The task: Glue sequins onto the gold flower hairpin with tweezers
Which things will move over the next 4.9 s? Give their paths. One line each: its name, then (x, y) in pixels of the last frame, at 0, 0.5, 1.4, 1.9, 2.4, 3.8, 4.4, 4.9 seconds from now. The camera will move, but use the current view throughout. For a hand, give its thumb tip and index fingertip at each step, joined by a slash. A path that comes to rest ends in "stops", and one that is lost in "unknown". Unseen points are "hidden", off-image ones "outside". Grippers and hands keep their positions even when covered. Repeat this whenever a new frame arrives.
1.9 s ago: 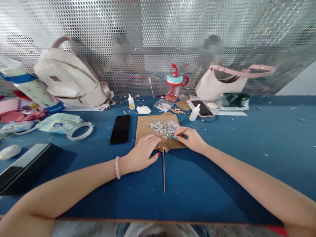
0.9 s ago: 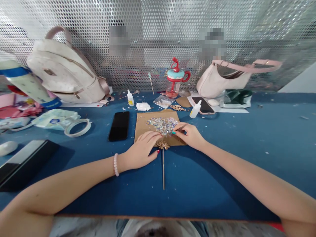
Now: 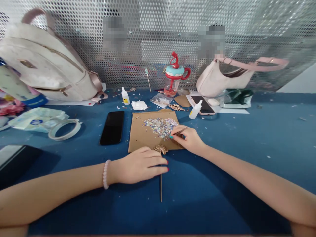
metal tweezers: (179, 132) (178, 132) (182, 132) (177, 158) (174, 158) (174, 153) (174, 154) (174, 156)
gold flower hairpin: (161, 171) (157, 165) (157, 162) (155, 164) stops
left hand: (157, 169)/(167, 169) (155, 168)/(160, 169) (153, 169)/(162, 166) (156, 163)/(160, 167) (152, 161)/(152, 170) (148, 160)/(154, 164) (149, 163)/(155, 165) (150, 160)/(155, 163)
right hand: (172, 135)/(170, 137) (172, 134)/(170, 137) (173, 135)/(172, 137) (170, 160)/(162, 159) (166, 163)/(163, 158) (166, 159)/(165, 156) (166, 160)/(163, 156) (165, 162)/(164, 158)

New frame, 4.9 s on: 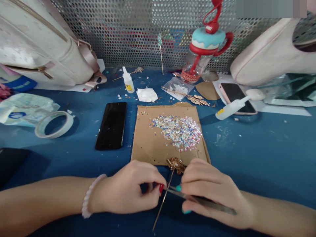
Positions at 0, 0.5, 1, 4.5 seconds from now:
left hand: (158, 187)/(166, 193) (158, 187)/(166, 191) (163, 190)/(164, 199) (165, 198)/(167, 207)

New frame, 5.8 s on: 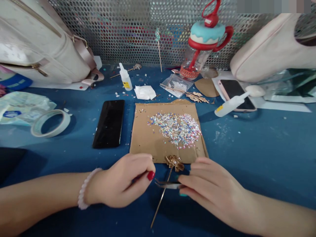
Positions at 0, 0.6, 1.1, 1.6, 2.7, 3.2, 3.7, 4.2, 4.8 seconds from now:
metal tweezers: (182, 186) (181, 185) (181, 186) (181, 187) (180, 189) (185, 179) stops
left hand: (148, 173)/(148, 182) (149, 173)/(154, 178) (149, 174)/(157, 178) (148, 176)/(159, 181) (148, 178)/(157, 185) (150, 167)/(156, 171) (154, 170)/(160, 173) stops
right hand: (184, 185)/(179, 183) (186, 185)/(180, 184) (183, 185)/(180, 185) (183, 186)/(181, 188) (183, 188)/(180, 189) (191, 178)/(187, 178) (190, 180)/(190, 181) (188, 180)/(189, 183) (188, 177)/(190, 184)

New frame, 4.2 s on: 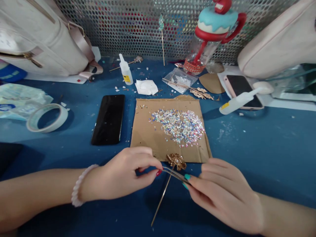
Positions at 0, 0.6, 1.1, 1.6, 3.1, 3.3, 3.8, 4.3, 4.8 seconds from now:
right hand: (191, 180)/(192, 183) (192, 178)/(193, 185) stops

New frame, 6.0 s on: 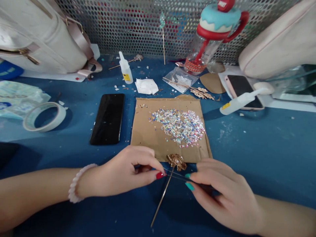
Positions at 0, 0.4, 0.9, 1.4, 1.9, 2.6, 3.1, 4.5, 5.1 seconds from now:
metal tweezers: (192, 181) (191, 182) (191, 183) (190, 184) (188, 185) (185, 183) (178, 188) (178, 210) (179, 209)
left hand: (159, 172)/(163, 177) (159, 172)/(163, 177) (157, 175)/(164, 178) (160, 174)/(162, 181) (163, 179)/(165, 181) (163, 186)/(166, 178) (159, 192)/(156, 182) (158, 228)/(180, 203) (157, 213)/(179, 200)
right hand: (194, 178)/(192, 185) (194, 178)/(192, 186) (193, 179)/(192, 186) (190, 180)/(190, 188) (188, 185)/(188, 193) (187, 188)/(184, 186) (180, 197)/(175, 189) (179, 216)/(171, 214) (178, 216)/(171, 212)

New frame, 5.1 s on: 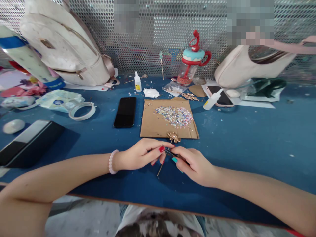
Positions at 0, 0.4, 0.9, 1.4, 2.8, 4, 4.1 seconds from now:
metal tweezers: (176, 155) (176, 156) (176, 156) (176, 156) (180, 151) (185, 149) (185, 149)
left hand: (163, 149)/(175, 147) (163, 149)/(176, 147) (163, 150)/(176, 147) (163, 151)/(176, 147) (165, 150)/(168, 149) (165, 157)/(167, 156) (165, 159)/(167, 158)
right hand: (176, 159)/(171, 159) (175, 159)/(171, 158) (176, 160)/(170, 158) (175, 160)/(170, 158) (181, 149)/(174, 149) (178, 154)/(175, 157) (178, 155)/(174, 157)

